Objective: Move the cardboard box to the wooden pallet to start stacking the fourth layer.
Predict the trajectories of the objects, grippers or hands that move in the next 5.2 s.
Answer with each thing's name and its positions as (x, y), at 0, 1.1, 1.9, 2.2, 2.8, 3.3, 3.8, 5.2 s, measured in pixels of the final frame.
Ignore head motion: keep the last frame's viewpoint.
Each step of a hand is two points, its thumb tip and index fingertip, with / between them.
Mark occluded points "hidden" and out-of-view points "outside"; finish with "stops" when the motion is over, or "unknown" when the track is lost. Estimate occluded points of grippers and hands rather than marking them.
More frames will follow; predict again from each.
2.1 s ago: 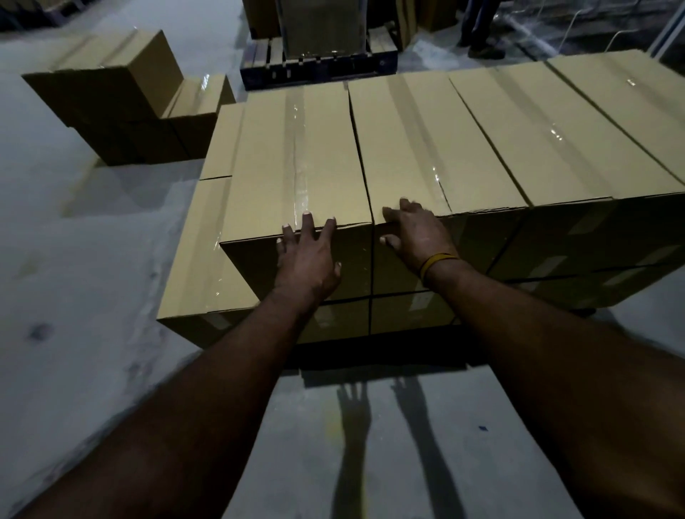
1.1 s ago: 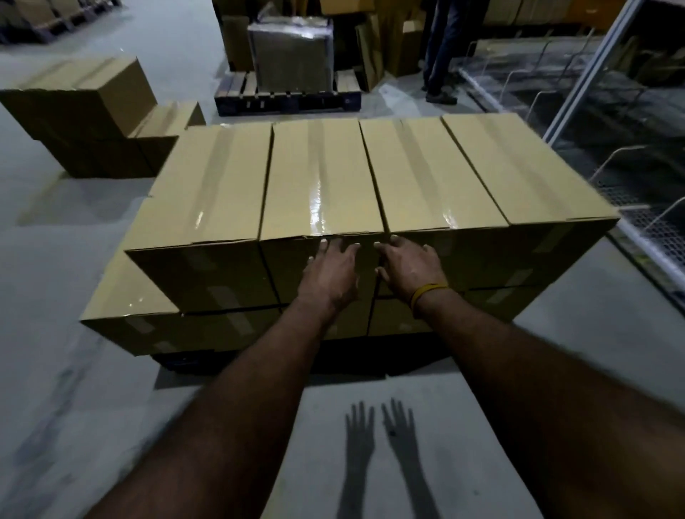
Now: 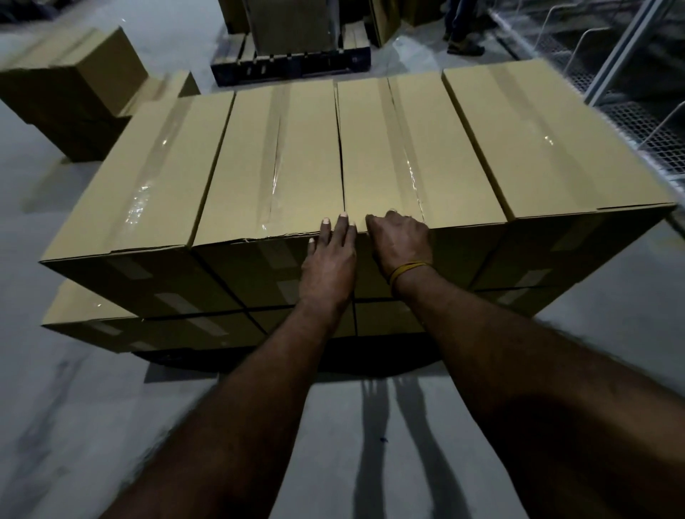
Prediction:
taped brown cardboard box: (546, 148) (546, 148) (546, 148) (546, 148) (541, 148) (543, 146) (551, 145) (580, 139)
left hand: (337, 261)/(349, 215) (394, 259)/(410, 213) (487, 275)/(502, 220) (520, 252)/(538, 201) (503, 234)/(521, 201) (527, 217)/(523, 211) (529, 221)/(527, 212) (513, 232)/(521, 210)
right hand: (387, 230)/(378, 221) (435, 247)/(437, 211) (553, 257)/(556, 214) (563, 241)/(564, 204) (593, 225)/(621, 192) (583, 218)/(613, 191) (587, 217)/(609, 196) (534, 238)/(546, 190)

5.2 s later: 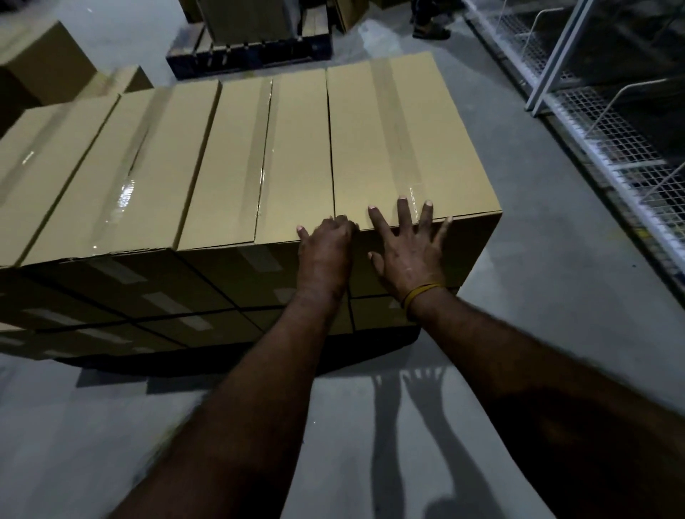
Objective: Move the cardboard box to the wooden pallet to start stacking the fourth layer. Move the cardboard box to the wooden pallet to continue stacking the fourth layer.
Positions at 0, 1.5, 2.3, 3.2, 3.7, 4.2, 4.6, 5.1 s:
taped brown cardboard box: (405, 148) (395, 112) stops

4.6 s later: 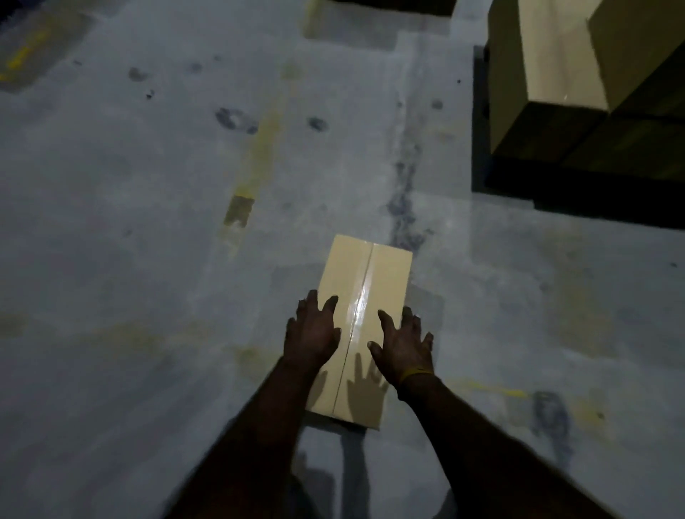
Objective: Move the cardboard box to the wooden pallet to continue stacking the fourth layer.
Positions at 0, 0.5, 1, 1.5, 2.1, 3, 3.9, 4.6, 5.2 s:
taped brown cardboard box: (356, 326) (355, 328) (366, 323) (435, 281) (597, 155) (585, 48) (603, 33) (598, 9) (589, 12)
left hand: (337, 326)/(330, 292) (341, 348)/(337, 317) (355, 340)/(347, 318) (451, 288)/(436, 267) (683, 134)/(659, 110) (639, 4)/outside (638, 62)/(647, 29) (624, 22)/(644, 1) (617, 18)/outside
right hand: (373, 339)/(384, 307) (361, 353)/(370, 331) (371, 338)/(385, 320) (468, 285)/(479, 267) outside (651, 4)/outside (669, 59)/(662, 35) outside outside

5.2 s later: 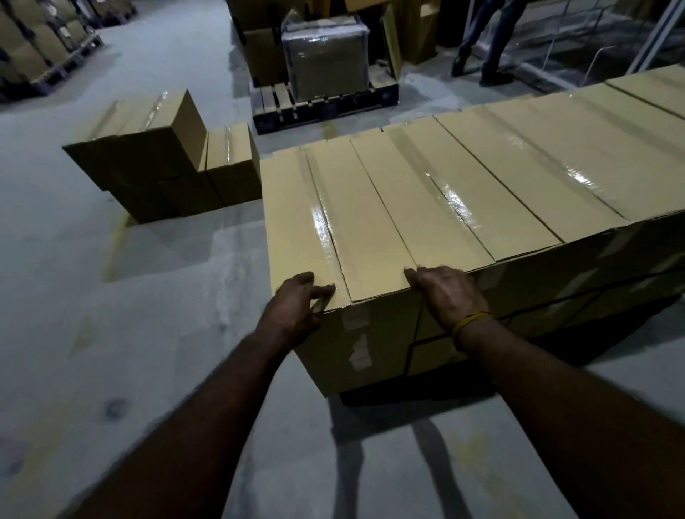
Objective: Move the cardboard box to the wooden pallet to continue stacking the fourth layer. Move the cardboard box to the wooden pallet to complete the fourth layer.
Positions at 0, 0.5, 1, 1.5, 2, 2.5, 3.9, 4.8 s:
left hand: (316, 314)/(331, 278) (360, 400)/(355, 337) unknown
right hand: (434, 279)/(408, 257) (450, 384)/(441, 322) unknown

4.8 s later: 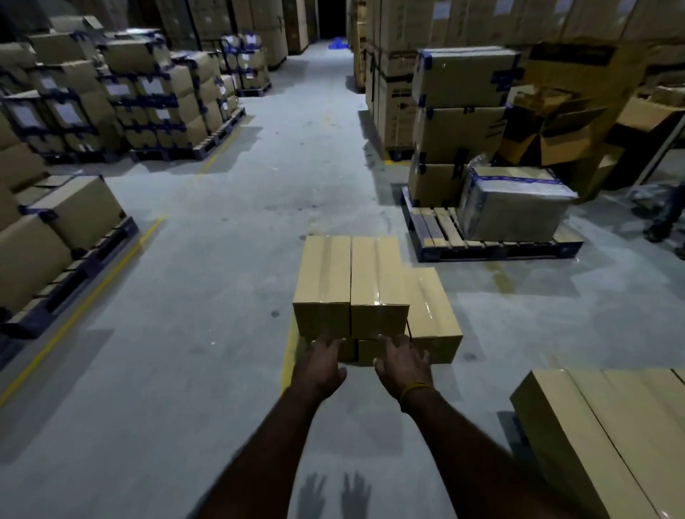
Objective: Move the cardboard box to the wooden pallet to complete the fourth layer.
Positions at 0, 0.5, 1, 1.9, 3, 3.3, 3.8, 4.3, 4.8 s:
taped brown cardboard box: (378, 280) (378, 280) (378, 280) (375, 279) (396, 258) (422, 230) (517, 228) (614, 233) (679, 230)
left hand: (346, 365)/(343, 334) (342, 281)/(344, 263) (360, 250)/(362, 236) (367, 272)/(365, 263) (393, 244)/(387, 243) (417, 216)/(413, 212) (508, 209)/(505, 203) (610, 207)/(606, 201) (672, 200)/(667, 196)
right hand: (375, 359)/(382, 334) (366, 273)/(374, 260) (377, 244)/(384, 235) (381, 271)/(385, 264) (403, 244)/(410, 240) (427, 217)/(436, 214) (518, 214)/(533, 213) (621, 214)/(643, 216) (681, 204)/outside

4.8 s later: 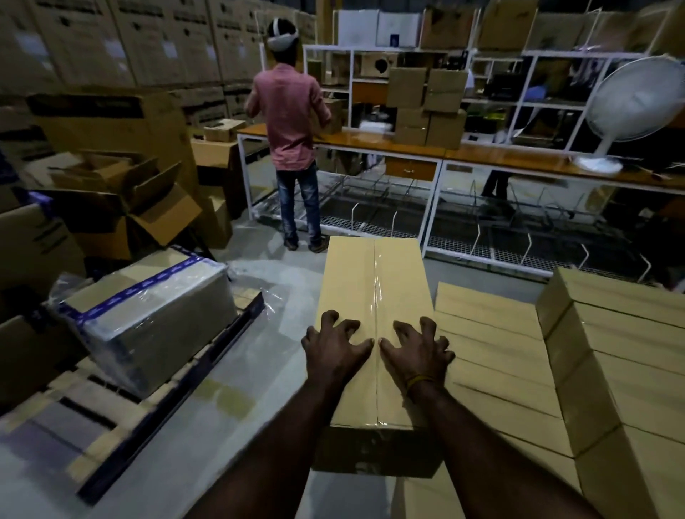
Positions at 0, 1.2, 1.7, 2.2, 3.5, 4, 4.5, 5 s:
taped brown cardboard box: (377, 334) (413, 216) (423, 201) (445, 206) (470, 254) (464, 247) (459, 243) (470, 244)
left hand: (371, 339)/(354, 323) (409, 218)/(405, 214) (419, 203)/(420, 200) (440, 209)/(445, 208) (459, 255)/(469, 258) (432, 251)/(447, 254) (432, 247)/(440, 249) (448, 245)/(454, 250)
right hand: (381, 337)/(397, 322) (414, 221)/(427, 221) (423, 206)/(436, 209) (444, 212)/(457, 218) (460, 260)/(471, 268) (433, 256)/(442, 260) (429, 262)/(439, 258) (442, 266)/(452, 260)

